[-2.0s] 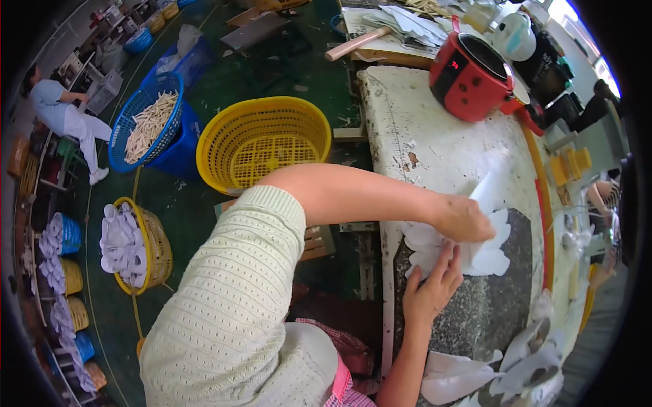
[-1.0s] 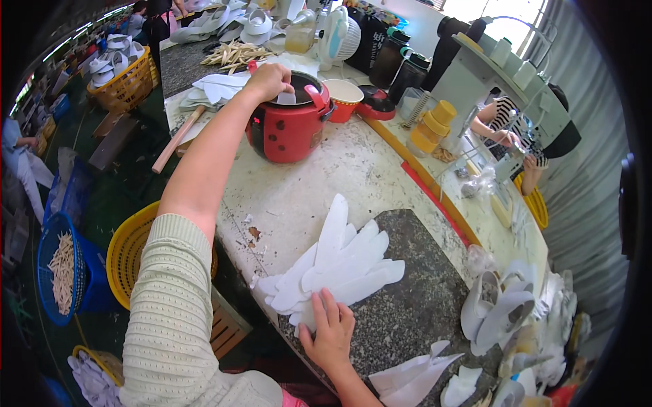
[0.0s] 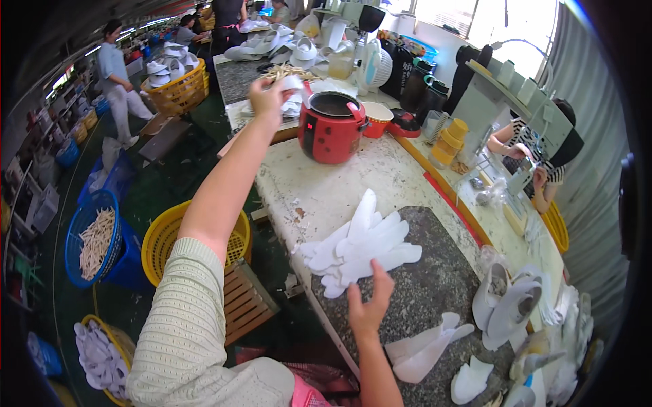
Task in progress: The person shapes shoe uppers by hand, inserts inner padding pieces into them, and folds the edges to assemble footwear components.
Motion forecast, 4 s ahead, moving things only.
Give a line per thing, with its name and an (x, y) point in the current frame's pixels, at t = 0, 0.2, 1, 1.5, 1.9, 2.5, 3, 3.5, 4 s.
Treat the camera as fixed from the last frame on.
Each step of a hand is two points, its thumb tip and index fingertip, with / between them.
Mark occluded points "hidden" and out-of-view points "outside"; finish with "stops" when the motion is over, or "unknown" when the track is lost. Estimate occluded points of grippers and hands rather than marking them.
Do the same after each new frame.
white stiffener strip: (291, 82) (391, 109) (458, 372) (420, 374) (383, 363) hidden hidden (409, 355) (413, 350)
white shoe upper with rhinestone bow: (422, 349) (422, 349) (433, 342) (411, 326) (395, 341) (394, 356) (413, 371) (426, 342) (429, 339)
left hand: (283, 79)/(278, 77) (378, 91)/(381, 87) (412, 348)/(422, 338) (380, 344)/(379, 344) (369, 345)/(382, 339) (362, 342)/(378, 343) (368, 350)/(393, 350) (382, 349)/(397, 348) (383, 347)/(397, 345)
right hand: (352, 286)/(376, 259) (407, 276)/(442, 249) (446, 379)/(451, 373) (413, 379)/(422, 372) (391, 366)/(401, 357) (390, 367)/(398, 357) (392, 368)/(397, 358) (424, 363)/(432, 357) (420, 361)/(424, 358)

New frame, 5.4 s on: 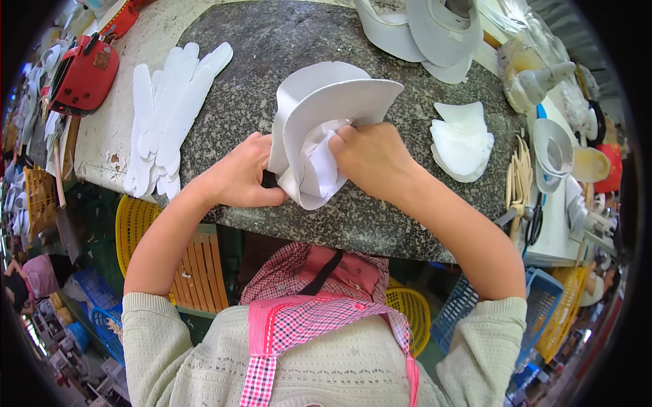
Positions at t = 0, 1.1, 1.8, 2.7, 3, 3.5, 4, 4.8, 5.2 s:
white stiffener strip: (324, 163) (318, 177) (328, 173) (323, 172) (322, 174) (326, 176) (337, 173) (346, 175) (334, 175)
white shoe upper with rhinestone bow: (321, 127) (322, 143) (330, 143) (321, 146) (325, 147) (327, 146) (337, 148) (346, 149) (352, 172)
left hand: (281, 194)/(299, 168) (283, 198)/(296, 182) (287, 200)/(300, 184) (280, 203)/(299, 187) (279, 200)/(301, 185) (286, 198)/(310, 176) (284, 199)/(316, 182) (289, 197)/(315, 183) (282, 193)/(294, 187)
right hand: (348, 156)/(347, 149) (324, 172)/(342, 155) (330, 179)/(342, 176) (339, 154)/(349, 160) (333, 153)/(339, 158) (345, 155)/(350, 149) (379, 211)/(388, 212) (364, 246)/(377, 227) (354, 199)/(340, 178)

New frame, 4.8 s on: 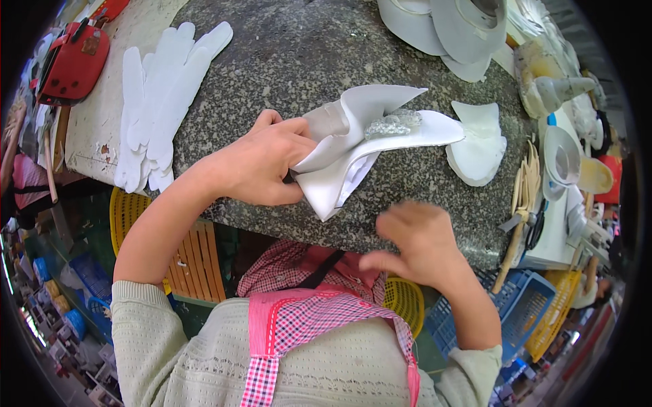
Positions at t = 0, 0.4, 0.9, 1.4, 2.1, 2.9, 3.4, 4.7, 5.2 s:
white stiffener strip: (357, 173) (344, 172) (326, 172) (308, 171) (304, 179) (290, 181) (293, 190) hidden hidden
white shoe upper with rhinestone bow: (359, 144) (364, 171) (389, 136) (291, 137) (285, 153) (280, 161) (283, 165) (385, 147) (399, 141)
left hand: (293, 195)/(322, 180) (286, 190)/(300, 185) (277, 152)/(304, 128) (269, 204)/(285, 177) (277, 205)/(279, 189) (268, 206)/(265, 197) (267, 227)/(274, 203) (320, 206)/(334, 142) (364, 144)/(356, 147)
right hand: (371, 249)/(385, 229) (363, 200)/(350, 177) (351, 169)/(339, 152) (321, 178)/(327, 161) (324, 178)/(328, 179) (313, 193)/(307, 179) (341, 202)/(315, 183) (401, 234)/(414, 208) (400, 216)/(404, 203)

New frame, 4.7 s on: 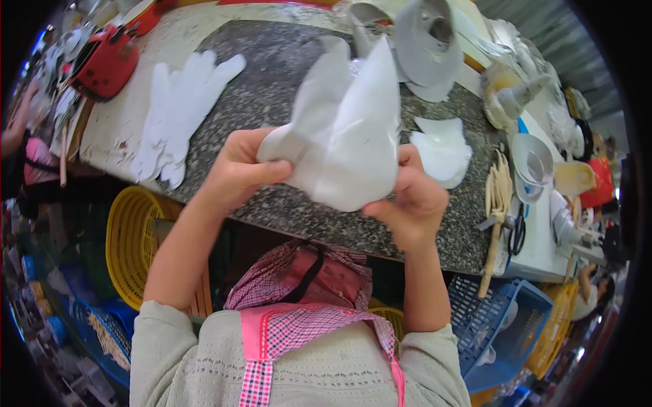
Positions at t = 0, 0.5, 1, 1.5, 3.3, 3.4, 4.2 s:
white shoe upper with rhinestone bow: (341, 132) (363, 145) (326, 123) (317, 141) (302, 168) (303, 168) (332, 167)
left hand: (294, 174)/(308, 136) (333, 145)/(328, 150) (303, 177)/(315, 172) (294, 180)/(298, 175) (274, 195)/(290, 163) (274, 195)/(291, 162) (282, 186)/(299, 160)
right hand: (360, 201)/(368, 177) (370, 210)/(372, 199) (499, 185)/(503, 180) (494, 166)/(498, 162) (325, 165)/(322, 156) (326, 165)/(322, 156) (324, 164)/(327, 151)

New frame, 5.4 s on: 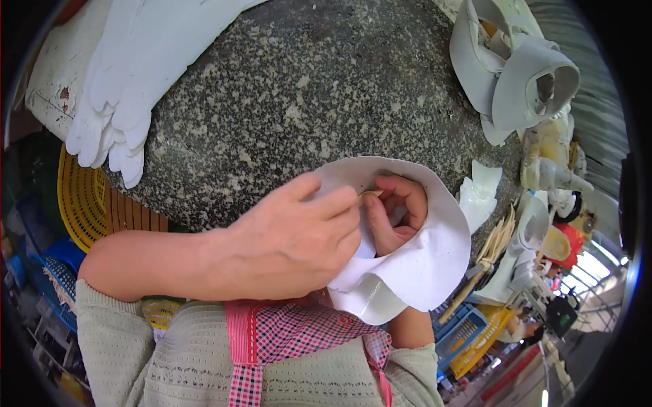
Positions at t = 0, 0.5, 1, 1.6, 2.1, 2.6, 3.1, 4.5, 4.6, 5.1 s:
white shoe upper with rhinestone bow: (397, 242) (395, 251) (382, 249) (447, 251) (433, 265) (444, 265) (417, 248) (414, 216) (423, 219) (407, 219)
left hand: (322, 257)/(331, 235) (327, 257)/(330, 241) (318, 255)/(326, 238) (441, 276)/(445, 251) (481, 260)/(478, 234) (400, 306)/(419, 287) (358, 297)/(362, 269) (353, 262)/(368, 227) (375, 246)/(378, 216) (373, 260)/(362, 245)
right hand: (365, 204)/(377, 182) (363, 214)/(368, 203) (353, 224)/(354, 194) (439, 303)/(431, 228) (443, 312)/(453, 229) (446, 294)/(460, 232) (429, 271)/(428, 202) (413, 258)/(434, 208) (408, 259)/(433, 212) (418, 257)/(442, 214)

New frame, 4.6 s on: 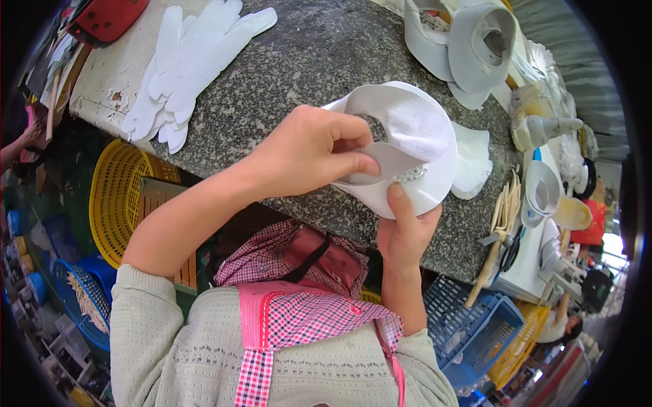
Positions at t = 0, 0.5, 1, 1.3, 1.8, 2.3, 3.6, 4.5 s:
white shoe upper with rhinestone bow: (397, 151) (385, 154) (376, 145) (370, 156) (395, 156) (378, 171) (391, 179) (412, 157)
left hand: (361, 177)/(359, 152) (364, 195)/(352, 181) (364, 190)/(365, 175) (348, 204)/(350, 190) (347, 209)/(362, 186) (359, 215)/(362, 192) (414, 158)/(408, 165) (398, 205)/(404, 177)
right hand: (394, 187)/(411, 153) (403, 186)/(419, 153) (392, 187)/(414, 154) (423, 176)/(420, 145) (426, 200)/(423, 155) (408, 188)/(390, 160) (433, 216)/(430, 162) (423, 222)/(428, 170)

